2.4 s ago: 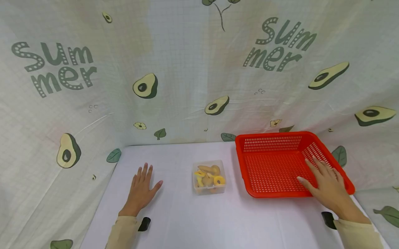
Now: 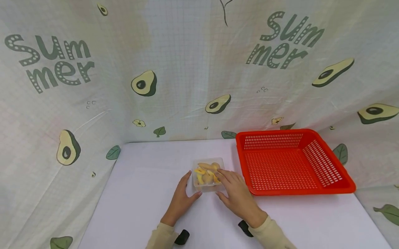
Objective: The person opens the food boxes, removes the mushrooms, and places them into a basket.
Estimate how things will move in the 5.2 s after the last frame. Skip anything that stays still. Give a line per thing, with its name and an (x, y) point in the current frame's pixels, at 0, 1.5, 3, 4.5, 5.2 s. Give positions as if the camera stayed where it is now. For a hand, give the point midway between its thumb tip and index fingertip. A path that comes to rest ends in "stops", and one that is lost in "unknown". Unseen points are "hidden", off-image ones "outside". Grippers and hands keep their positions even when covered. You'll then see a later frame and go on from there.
right hand: (217, 187) (211, 183) (207, 187) (207, 186) (207, 183)

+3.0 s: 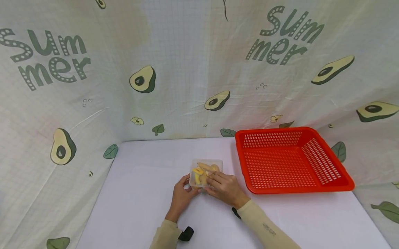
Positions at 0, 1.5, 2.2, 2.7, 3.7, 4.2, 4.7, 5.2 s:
right hand: (206, 186) (207, 185) (207, 182) (214, 171) (220, 153) (220, 151) (221, 149) (223, 157)

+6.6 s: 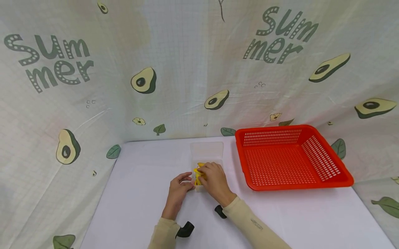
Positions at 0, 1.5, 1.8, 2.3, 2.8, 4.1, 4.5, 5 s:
small yellow chanterelle mushroom: (198, 174) (240, 161) (253, 159) (269, 179) stops
yellow mushroom with dimpled cap: (217, 179) (217, 179) (217, 179) (217, 179) (217, 179) (215, 179) (216, 175) (221, 165)
right hand: (199, 176) (245, 165) (260, 161) (265, 157) (234, 171) (215, 180) (216, 175) (224, 174)

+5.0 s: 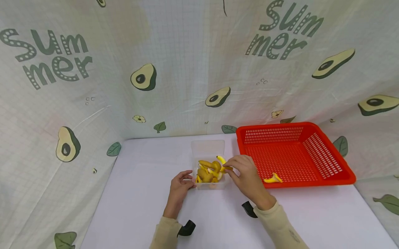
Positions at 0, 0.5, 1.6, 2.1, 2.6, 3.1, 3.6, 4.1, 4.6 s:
yellow mushroom with dimpled cap: (222, 163) (244, 158) (289, 165) stops
large tan thick-stemmed mushroom: (204, 175) (204, 175) (204, 175) (204, 175) (204, 175) (204, 175) (204, 169) (213, 163) (230, 158)
right hand: (225, 172) (248, 169) (250, 169) (227, 177) (212, 180) (209, 181) (210, 183) (220, 180) (236, 174)

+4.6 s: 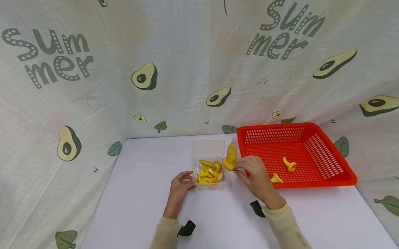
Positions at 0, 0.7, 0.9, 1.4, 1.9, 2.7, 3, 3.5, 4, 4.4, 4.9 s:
large tan thick-stemmed mushroom: (231, 158) (258, 152) (264, 152) (269, 173) (267, 173) (263, 173) stops
right hand: (236, 174) (262, 168) (267, 168) (270, 167) (242, 176) (215, 183) stops

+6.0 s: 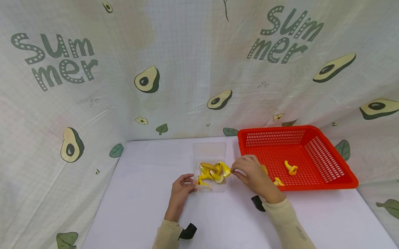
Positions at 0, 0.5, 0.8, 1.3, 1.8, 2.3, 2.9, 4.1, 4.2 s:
small yellow chanterelle mushroom: (225, 169) (258, 163) (266, 162) (269, 169) (273, 176) stops
right hand: (234, 176) (268, 172) (277, 171) (258, 176) (230, 181) (216, 177) (211, 177) (214, 180) (215, 180)

